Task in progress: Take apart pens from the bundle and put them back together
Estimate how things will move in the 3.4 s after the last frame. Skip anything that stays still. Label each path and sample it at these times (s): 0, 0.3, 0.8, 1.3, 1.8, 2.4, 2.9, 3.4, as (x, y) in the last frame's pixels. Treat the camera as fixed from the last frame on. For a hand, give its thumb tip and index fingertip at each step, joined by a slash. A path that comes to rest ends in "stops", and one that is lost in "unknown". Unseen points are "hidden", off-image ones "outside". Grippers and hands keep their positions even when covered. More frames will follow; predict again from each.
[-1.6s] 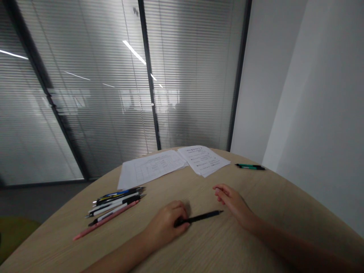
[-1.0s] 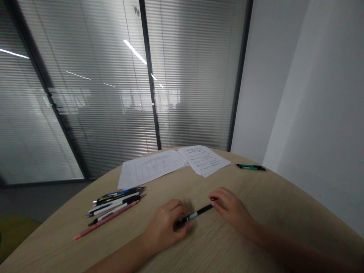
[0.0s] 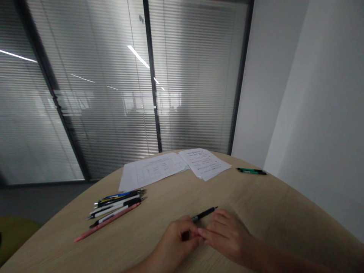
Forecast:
small metal pen tip cone: hidden hidden hidden (211, 202) (217, 197) hidden hidden hidden
left hand: (201, 240)/(199, 247) (198, 241)/(198, 248) (179, 208)/(181, 214) (172, 207)/(171, 212) (167, 201)/(168, 206) (167, 206)/(169, 209) (170, 206)/(169, 209) (184, 227)/(182, 224)
right hand: (206, 237)/(200, 235) (206, 237)/(201, 236) (211, 213)/(205, 210) (212, 205)/(206, 202) (218, 198)/(211, 195) (219, 201)/(212, 202) (219, 201)/(211, 198) (220, 202)/(211, 201)

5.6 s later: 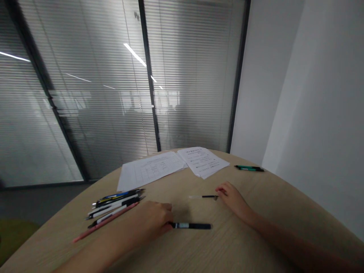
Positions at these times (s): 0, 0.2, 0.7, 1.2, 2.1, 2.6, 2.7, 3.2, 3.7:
thin ink refill: (202, 196) (202, 196) (202, 196) (202, 196) (202, 196) (203, 197) (203, 197) (206, 191) (208, 187)
left hand: (169, 223)/(171, 229) (169, 229)/(171, 238) (168, 214)/(162, 219) (169, 212)/(171, 205) (173, 209)/(173, 211) (171, 206)/(172, 207) (172, 205)/(173, 205) (176, 221)/(177, 221) (184, 229)/(181, 232)

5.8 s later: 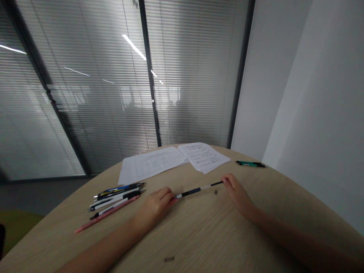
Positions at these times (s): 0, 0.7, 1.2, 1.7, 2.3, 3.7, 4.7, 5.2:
black pen barrel with white label: (183, 195) (185, 195) (186, 195) (176, 180) (189, 198) (188, 196) (191, 198) (192, 201)
small pen spring: (169, 259) hidden hidden hidden (216, 183) (210, 185) hidden hidden
left hand: (176, 199)/(175, 200) (177, 199)/(177, 201) (178, 200)/(178, 201) (168, 187)/(169, 195) (178, 203)/(181, 204) (179, 201)/(181, 202) (181, 204)/(183, 205) (181, 207)/(183, 207)
right hand: (224, 179)/(222, 182) (211, 219)/(202, 216) unknown

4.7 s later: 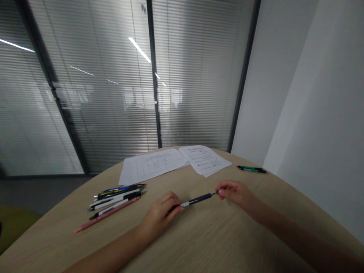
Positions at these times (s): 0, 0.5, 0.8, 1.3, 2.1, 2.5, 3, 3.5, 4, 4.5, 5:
black pen barrel with white label: (192, 202) (193, 204) (192, 206) (192, 210) (192, 205) (191, 207) (191, 209) (192, 212) (192, 210) (191, 201) (165, 221)
small metal pen tip cone: (217, 192) (216, 197) (214, 201) hidden hidden hidden hidden hidden hidden hidden (166, 256)
left hand: (182, 207)/(184, 208) (182, 210)/(184, 210) (183, 211)/(187, 207) (180, 213)/(183, 215) (182, 208)/(186, 206) (182, 209)/(186, 208) (182, 212)/(186, 209) (184, 214)/(187, 212) (183, 210)/(187, 208) (179, 194)/(181, 193) (164, 182)/(161, 199)
right hand: (217, 192)/(215, 192) (215, 201)/(213, 198) (214, 203)/(211, 202) (213, 205)/(217, 215) (212, 208)/(207, 203) (213, 210)/(211, 209) (212, 210)/(210, 209) (210, 211)/(212, 213) (212, 209)/(212, 215) (209, 216)/(211, 217) (210, 214)/(206, 213)

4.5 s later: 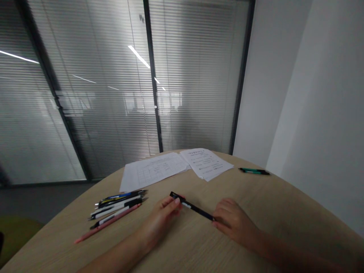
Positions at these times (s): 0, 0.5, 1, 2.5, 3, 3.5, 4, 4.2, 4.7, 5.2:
black pen barrel with white label: (193, 207) (167, 229) (165, 226) (174, 224) (187, 223) (219, 191) (257, 176) (254, 173) (253, 175) (251, 173)
small metal pen tip cone: hidden (169, 266) (174, 258) (185, 252) (202, 252) hidden hidden hidden hidden hidden
left hand: (180, 200)/(183, 199) (165, 188)/(162, 206) (162, 195)/(160, 200) (164, 194)/(169, 204) (181, 204)/(182, 203) (178, 200)/(182, 202) (184, 203)/(185, 211) (185, 205)/(186, 214) (187, 207)/(186, 216) (188, 210)/(187, 218)
right hand: (212, 222)/(214, 223) (214, 221)/(209, 220) (214, 219)/(209, 221) (211, 221)/(208, 222) (192, 237)/(192, 231) (230, 196)/(227, 196) (269, 175)/(266, 177) (261, 175)/(261, 173) (261, 174)/(260, 174) (260, 173)/(258, 174)

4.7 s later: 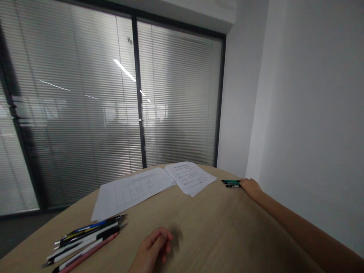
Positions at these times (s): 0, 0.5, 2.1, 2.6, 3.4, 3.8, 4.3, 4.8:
black click pen with silver tip: hidden hidden hidden hidden (110, 223) (111, 222) (133, 208) (163, 243)
left hand: (173, 230)/(172, 241) (174, 233)/(173, 243) (163, 256)/(168, 245) (97, 226)/(104, 226) (98, 230)/(101, 233) (102, 231)/(110, 226) (131, 204)/(133, 202) (171, 223)/(167, 228)
right hand: (242, 186)/(242, 186) (242, 184)/(240, 185) (198, 225)/(192, 220) stops

